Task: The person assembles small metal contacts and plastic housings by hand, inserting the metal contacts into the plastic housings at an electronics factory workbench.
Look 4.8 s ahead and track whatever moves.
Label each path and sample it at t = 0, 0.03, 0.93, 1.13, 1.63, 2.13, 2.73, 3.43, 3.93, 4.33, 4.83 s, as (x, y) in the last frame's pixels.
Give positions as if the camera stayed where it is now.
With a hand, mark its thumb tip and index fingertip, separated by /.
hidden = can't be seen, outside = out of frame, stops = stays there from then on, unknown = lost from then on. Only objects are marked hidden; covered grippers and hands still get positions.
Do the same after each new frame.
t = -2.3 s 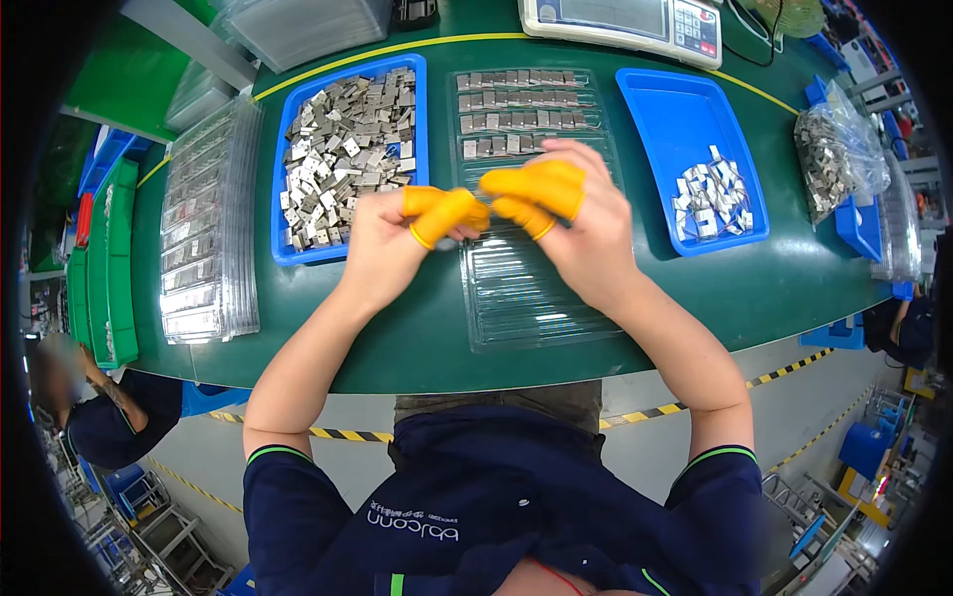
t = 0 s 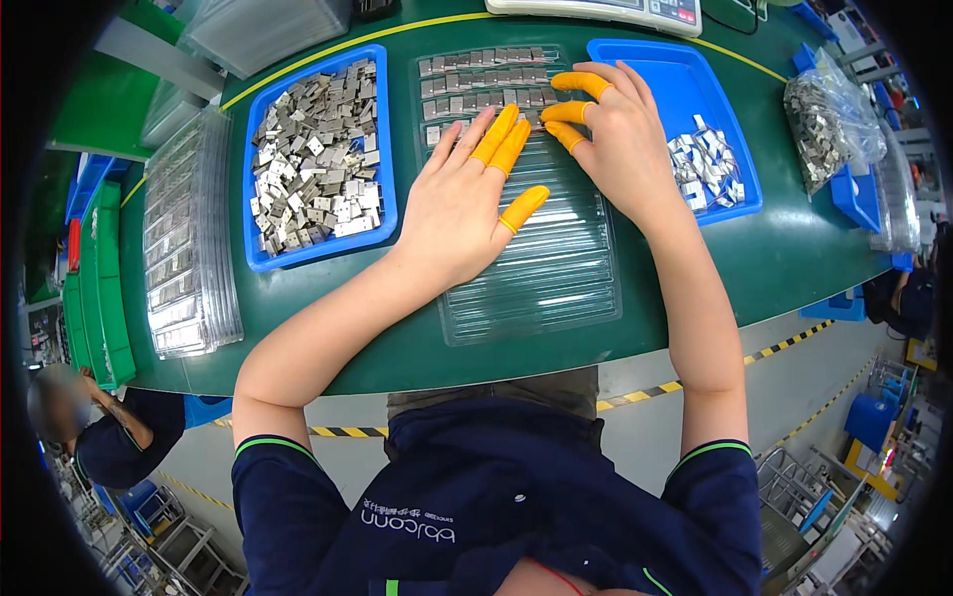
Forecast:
small metal shell: hidden hidden hidden hidden hidden hidden hidden (426, 143) (454, 167) (449, 158) (462, 194)
white plastic housing with wire: hidden hidden hidden hidden hidden hidden hidden (499, 123) (459, 168) (461, 156) (470, 198)
left hand: (539, 193)/(518, 131) (537, 192)/(520, 130) (470, 126)/(456, 80) (356, 133)/(346, 112) (333, 154)/(324, 141) (339, 153)/(329, 146) (347, 154)/(333, 140) (394, 146)/(397, 132) (440, 184)/(435, 154) (435, 181)/(430, 152) (442, 219)/(442, 191)
right hand: (573, 121)/(560, 106) (577, 116)/(566, 100) (668, 160)/(669, 141) (682, 138)/(678, 124) (651, 89)/(637, 65) (529, 141)/(513, 125) (531, 130)/(524, 111) (517, 129)/(518, 107) (462, 190)/(464, 167) (482, 165)/(476, 145) (474, 223)/(458, 191)

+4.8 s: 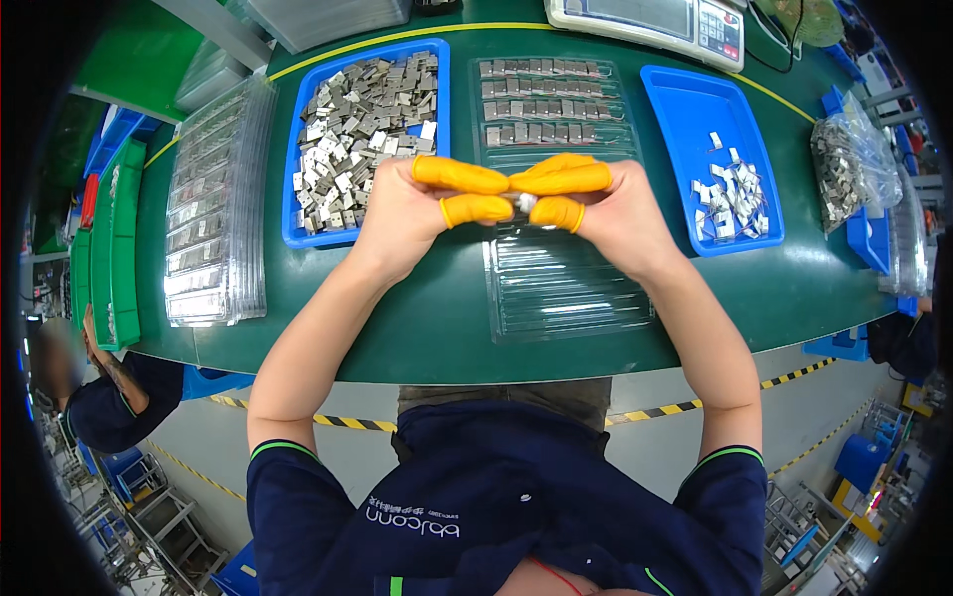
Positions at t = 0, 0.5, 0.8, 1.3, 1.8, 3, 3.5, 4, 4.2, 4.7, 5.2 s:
small metal shell: (509, 197) (524, 193) (529, 186) (518, 184) (609, 134) (601, 133) stops
small metal shell: hidden hidden hidden hidden hidden hidden hidden (493, 168) (508, 188) (505, 196) (501, 208)
white plastic housing with wire: hidden hidden hidden hidden (718, 143) (700, 130) (641, 103) (545, 155) (531, 173) (517, 191) (510, 205)
left hand: (494, 218)/(496, 191) (511, 212)/(513, 185) (511, 187)/(514, 186) (504, 181)/(524, 205) (527, 227)/(540, 229) (416, 138)/(402, 125) (423, 130)/(409, 123) (496, 188)/(480, 167) (508, 211)/(496, 187) (505, 218)/(493, 196) (503, 223)/(492, 201)
right hand: (527, 225)/(514, 192) (530, 206)/(524, 185) (551, 182)/(544, 156) (552, 187)/(540, 165) (637, 139)/(625, 122) (708, 137)/(706, 120) (652, 114)/(656, 97) (563, 170)/(560, 141) (547, 186)/(545, 156) (542, 205)/(537, 177) (536, 216)/(526, 193)

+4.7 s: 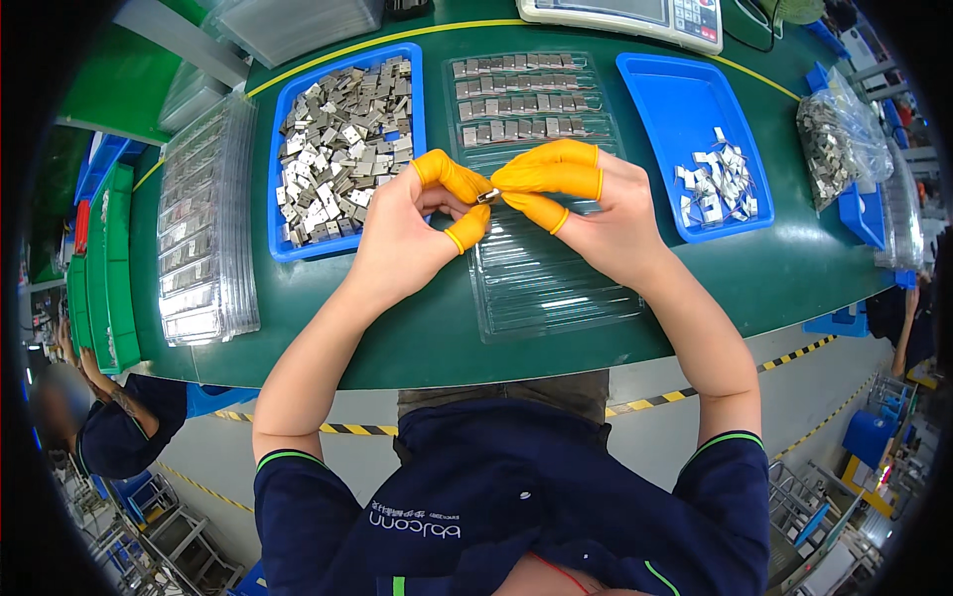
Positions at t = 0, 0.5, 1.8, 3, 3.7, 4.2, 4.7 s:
small metal shell: (485, 197) (482, 209) (480, 160) (520, 216) (608, 107) (588, 126) hidden
white plastic housing with wire: (493, 192) (487, 206) (501, 164) hidden hidden hidden hidden
left hand: (486, 219)/(473, 197) (485, 223)/(472, 202) (471, 176)/(471, 145) (501, 217)/(507, 191) (569, 119)/(564, 80) (571, 165)/(574, 120) (588, 183)/(586, 135)
right hand: (521, 203)/(514, 176) (517, 214)/(504, 192) (531, 177)/(522, 158) (543, 210)/(531, 196) (628, 129)/(625, 110) (617, 143)/(614, 131) (669, 115)/(675, 96)

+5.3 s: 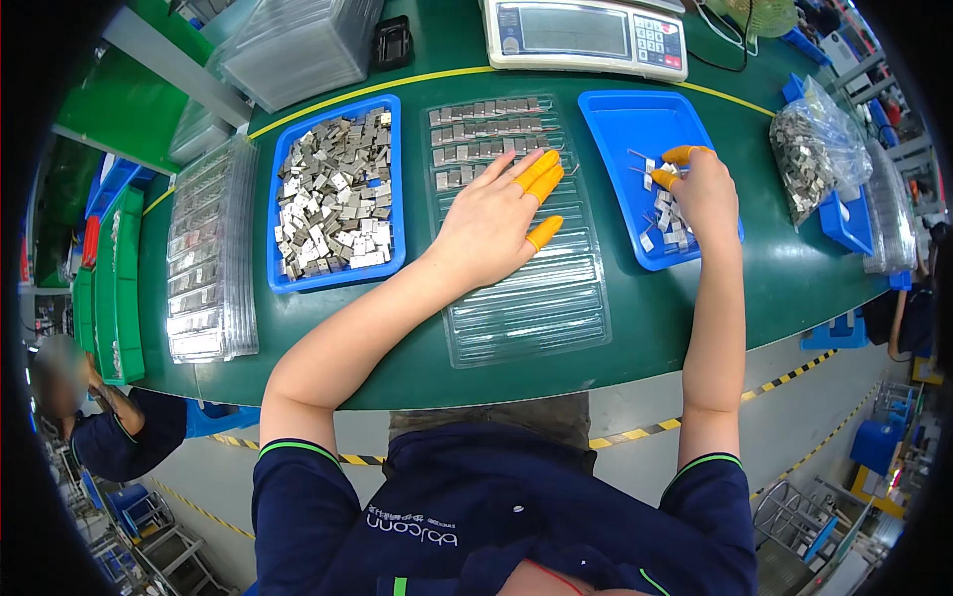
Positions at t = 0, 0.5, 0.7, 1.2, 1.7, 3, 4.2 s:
pile of white plastic housings: (670, 213) (670, 213) (670, 213) (670, 213) (670, 213) (646, 162) (630, 137)
left hand: (553, 218)/(554, 174) (552, 216)/(550, 173) (555, 218)/(551, 174) (553, 216)/(549, 171) (554, 216)/(552, 172) (559, 366)/(596, 318) (347, 172)/(341, 160)
right hand: (671, 178)/(674, 160) (620, 186)/(595, 165) (614, 183)/(592, 159) (599, 182)/(580, 163) (661, 144)/(663, 125) (643, 202)/(652, 148) (645, 151)/(654, 134)

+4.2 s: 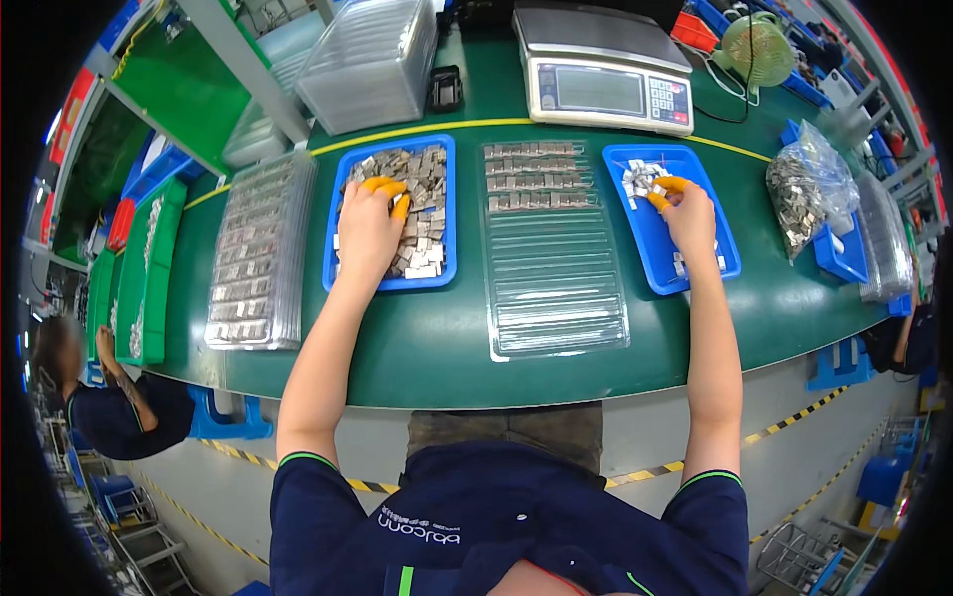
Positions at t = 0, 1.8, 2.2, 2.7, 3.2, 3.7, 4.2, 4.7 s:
white plastic housing with wire: (657, 189) (500, 240) (502, 233) (497, 234) (498, 233) (496, 239) (495, 252) (498, 256)
left hand: (400, 200)/(394, 188) (481, 265)/(480, 243) (477, 252)/(472, 230) (477, 255)/(477, 233) (469, 251)/(473, 233) (471, 253)/(474, 234) (471, 261)/(477, 243) (472, 264)/(478, 247)
right hand: (655, 199)/(663, 184) (499, 249)/(492, 229) (497, 248)/(487, 236) (513, 250)/(503, 239) (517, 249)/(507, 234) (516, 255)/(506, 241) (511, 266)/(507, 253) (502, 268)/(499, 250)

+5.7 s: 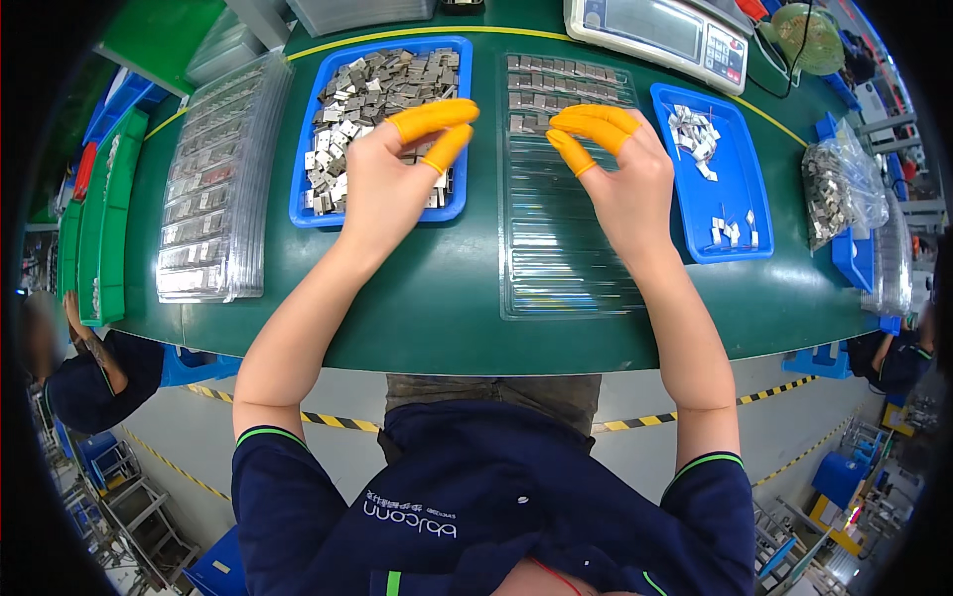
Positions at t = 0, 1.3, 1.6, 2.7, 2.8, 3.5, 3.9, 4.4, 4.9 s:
small metal shell: (542, 137) (514, 145) (514, 145) (514, 145) (514, 145) (514, 145) (514, 145) (514, 145) hidden
small metal shell: hidden hidden (424, 108) (500, 177) (494, 168) (493, 154) (499, 163) (513, 203) (522, 143)
white plastic housing with wire: hidden hidden (681, 127) (531, 157) (533, 157) (527, 154) (516, 164) (527, 204) (537, 142)
left hand: (464, 143)/(467, 114) (424, 132)/(422, 115) (413, 107)/(413, 87) (494, 180)/(498, 149) (489, 171)/(495, 144) (476, 162)/(477, 143) (482, 165)/(483, 148) (496, 201)/(505, 185) (495, 171)/(502, 148)
right hand: (561, 146)/(566, 127) (688, 145)/(693, 131) (702, 141)/(707, 130) (540, 165)/(535, 149) (541, 162)/(539, 147) (550, 164)/(541, 141) (527, 179)/(529, 150) (527, 218)/(521, 188) (548, 157)/(547, 140)

